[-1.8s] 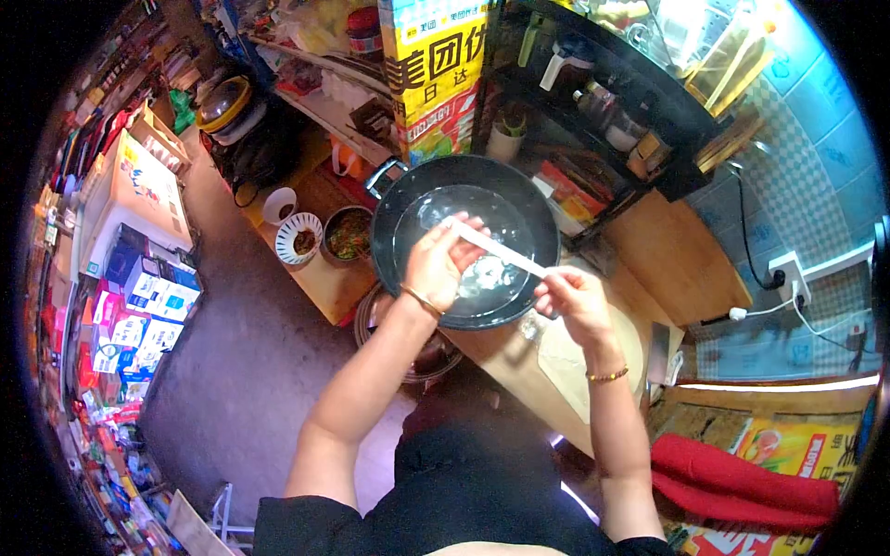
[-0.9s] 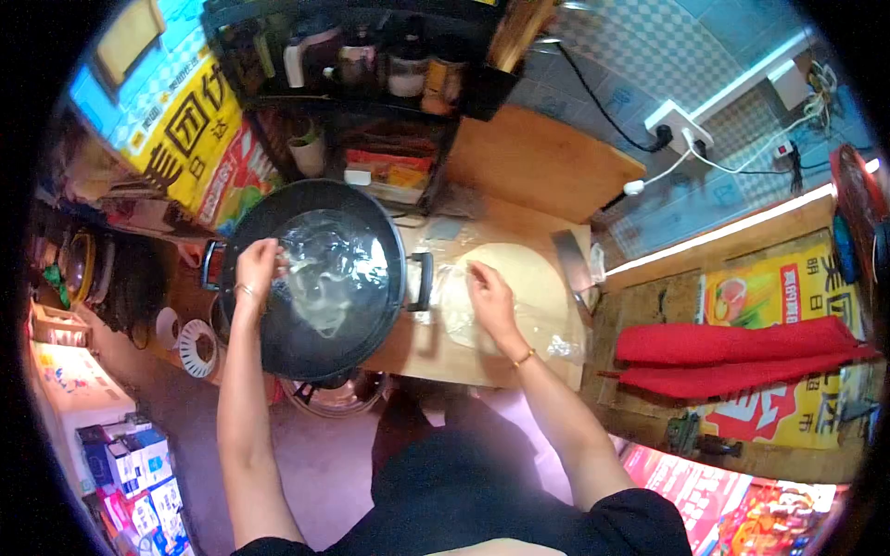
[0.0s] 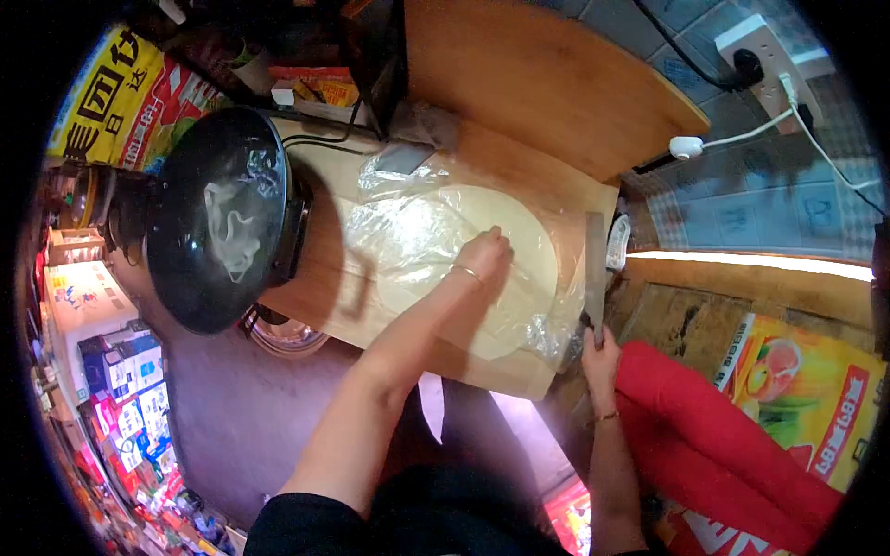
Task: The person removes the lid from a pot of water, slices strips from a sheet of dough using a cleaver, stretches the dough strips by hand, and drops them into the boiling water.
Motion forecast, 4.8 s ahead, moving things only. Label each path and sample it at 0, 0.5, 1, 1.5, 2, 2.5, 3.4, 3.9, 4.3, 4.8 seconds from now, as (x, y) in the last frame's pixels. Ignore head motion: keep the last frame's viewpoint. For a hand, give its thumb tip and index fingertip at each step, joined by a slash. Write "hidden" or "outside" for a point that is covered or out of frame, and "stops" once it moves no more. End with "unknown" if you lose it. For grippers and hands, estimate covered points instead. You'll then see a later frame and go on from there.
steel cleaver: (595, 275) (416, 318) (411, 320) (416, 321) (423, 322) (481, 358) (584, 229) stops
white dough strip: hidden hidden (418, 329) (418, 329) (418, 329) (422, 332) (431, 328) (422, 341) (428, 349) (425, 352)
left hand: (504, 251)/(500, 251) (368, 304)/(366, 299) (375, 301)/(371, 301) (375, 303)/(371, 300) (378, 303)/(374, 300) (381, 300)/(376, 301) (389, 303)/(380, 302) (391, 345)/(386, 338) (391, 359)/(386, 350) (363, 335)/(361, 329)
right hand: (587, 332)/(595, 321) (464, 359)/(465, 345) (452, 358)/(454, 347) (452, 357)/(456, 346) (463, 358)/(468, 348) (519, 387)/(521, 377) (575, 286)/(587, 277) (518, 361)/(519, 356) (485, 355)/(485, 359) (482, 371)/(491, 365)

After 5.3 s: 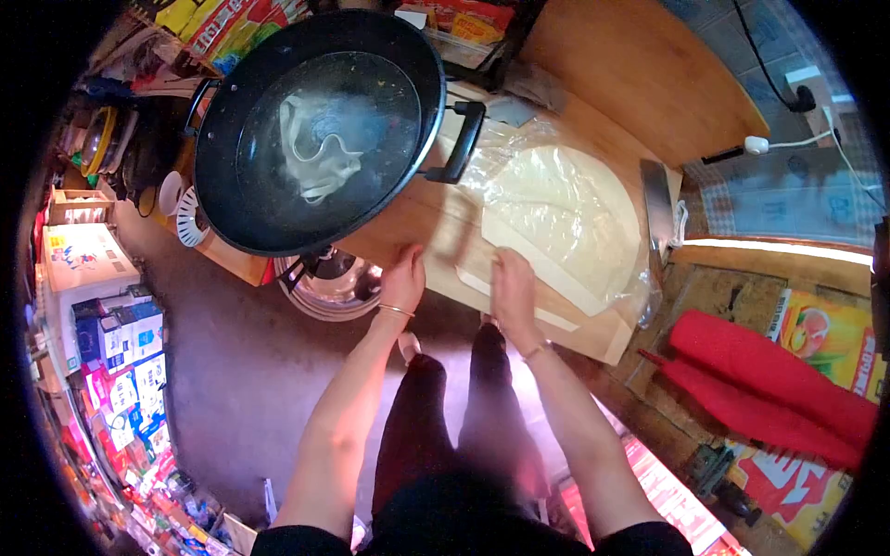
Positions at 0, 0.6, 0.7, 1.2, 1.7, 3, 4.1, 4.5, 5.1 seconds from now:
white dough strip: (542, 316) (542, 316) (542, 316) (542, 316) (542, 316) (542, 316) (542, 316) (511, 305) (496, 296)
left hand: (422, 263)/(422, 253) (422, 256)/(418, 247) (422, 259)/(419, 251) (422, 260)/(419, 252) (422, 257)/(420, 250) (421, 257)/(422, 249) (419, 258)/(421, 249) (458, 276)/(448, 267) (477, 282)/(475, 273)
right hand: (503, 268)/(506, 256) (459, 241)/(467, 217) (464, 246)/(475, 223) (477, 249)/(491, 224) (501, 265)/(517, 242) (560, 290)/(575, 271) (602, 314)/(624, 301) (592, 324)/(606, 303) (529, 293)/(531, 267)

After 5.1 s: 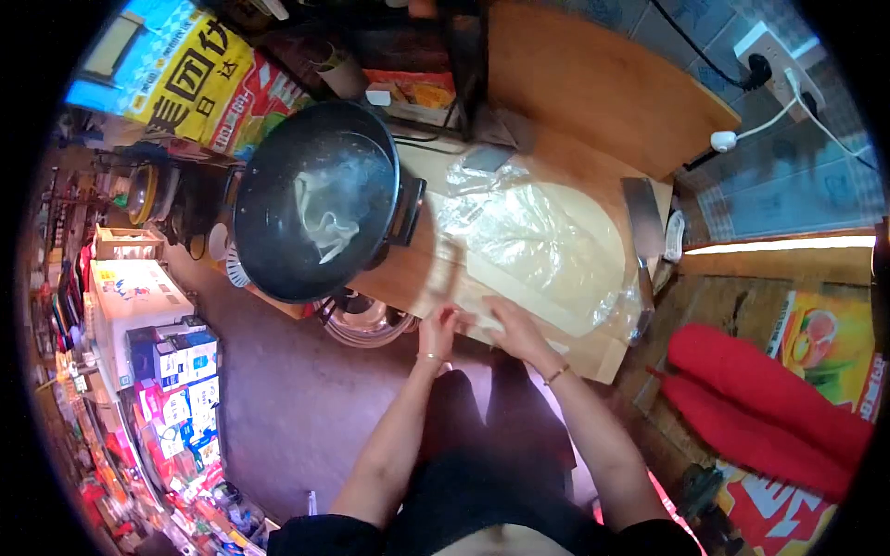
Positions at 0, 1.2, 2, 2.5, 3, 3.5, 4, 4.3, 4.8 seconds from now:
white dough strip: (487, 324) (344, 295) (333, 270) (347, 279) (340, 275) (328, 257) (341, 259) (325, 249) (326, 252)
left hand: (454, 315)/(452, 308) (302, 289)/(314, 283) (276, 248)/(291, 243) (311, 256)/(336, 254) (294, 254)/(326, 255) (258, 223)/(280, 215) (286, 230)/(310, 226) (259, 215)/(286, 212) (268, 221)/(286, 215)
right hand: (492, 323)/(495, 300) (319, 310)/(323, 309) (346, 294)/(342, 290) (334, 290)/(335, 287) (326, 284)/(325, 283) (360, 289)/(365, 296) (339, 278)/(342, 281) (350, 284)/(354, 294) (351, 286)/(353, 291)

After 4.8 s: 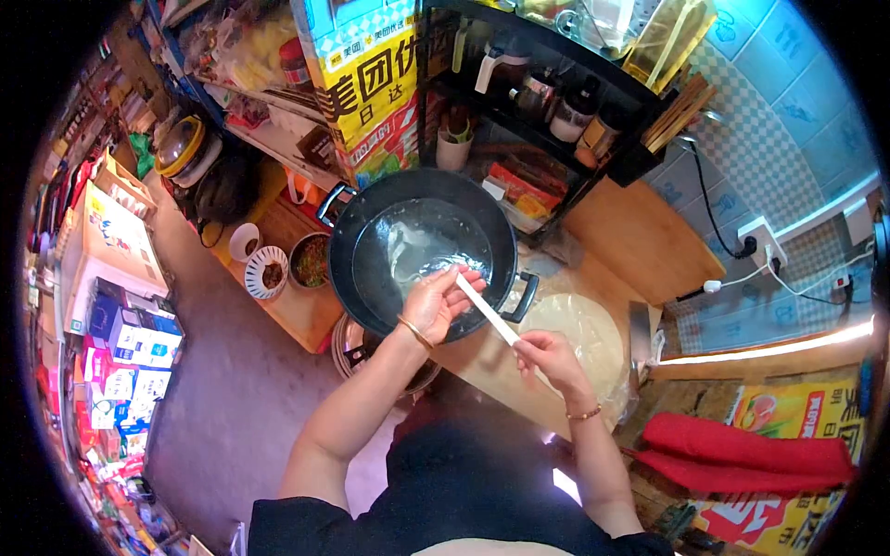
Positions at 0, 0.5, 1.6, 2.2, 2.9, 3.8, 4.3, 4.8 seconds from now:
left hand: (453, 269)/(467, 270) (464, 273)/(474, 273) (482, 291)/(495, 294) (474, 291)/(491, 296) (476, 287)/(497, 297) (454, 266)/(467, 265) (477, 296)/(491, 296) (471, 293)/(494, 301)
right hand: (517, 342)/(511, 346) (512, 336)/(505, 341) (506, 331)/(495, 333) stops

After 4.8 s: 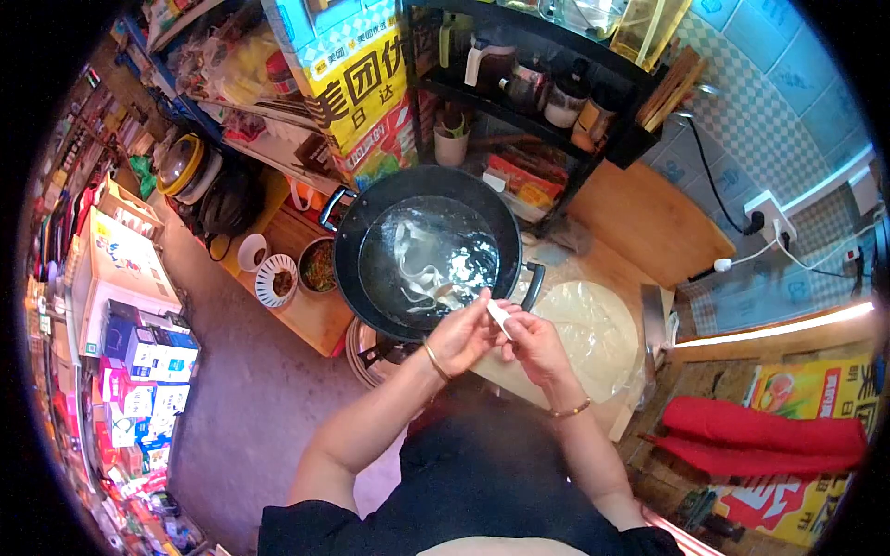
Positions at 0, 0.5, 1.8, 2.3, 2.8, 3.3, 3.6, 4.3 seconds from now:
steel cleaver: (652, 321) (652, 321) (658, 315) (664, 313) (562, 349) (560, 354) stops
white dough strip: (498, 316) (479, 296) (469, 263) hidden hidden hidden hidden hidden
left hand: (474, 287)/(498, 293) (451, 269)/(466, 263) (465, 331)/(469, 331) (534, 355)/(528, 349) (528, 340)/(525, 340) stops
right hand: (509, 321)/(500, 326) (510, 321)/(500, 323) (647, 344)/(655, 333) (666, 344)/(668, 336) (590, 368)/(591, 368) (588, 371)/(589, 370) (584, 372)/(589, 372) (581, 375)/(587, 375)

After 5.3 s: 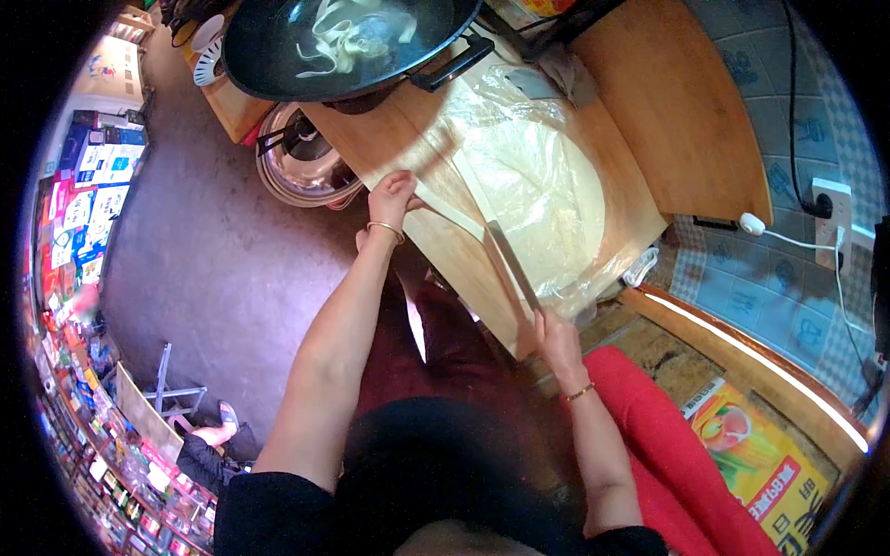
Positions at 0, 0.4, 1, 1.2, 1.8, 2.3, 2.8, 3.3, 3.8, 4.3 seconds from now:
steel cleaver: (513, 268) (516, 273) (516, 282) (515, 283) (632, 233) (624, 227) stops
white dough strip: (459, 218) (461, 219) (464, 221) (468, 221) (467, 228) (469, 231) (465, 224) (450, 235) stops
left hand: (414, 180)/(412, 172) (413, 179)/(410, 175) (415, 179)/(412, 176) (418, 179)/(413, 175) (404, 165)/(400, 156) (404, 168)/(403, 161) (405, 172)/(407, 164) (391, 167)/(391, 155) (306, 220)/(312, 221) (283, 223)/(292, 228)
right hand: (540, 314)/(542, 316) (542, 317)/(546, 319) (539, 325)/(544, 323) (537, 323)/(544, 324) (609, 281)/(624, 261) (540, 315)/(547, 309) (514, 294)/(513, 298) (523, 299)/(529, 295) (411, 132)/(422, 119) (413, 130)/(438, 115)

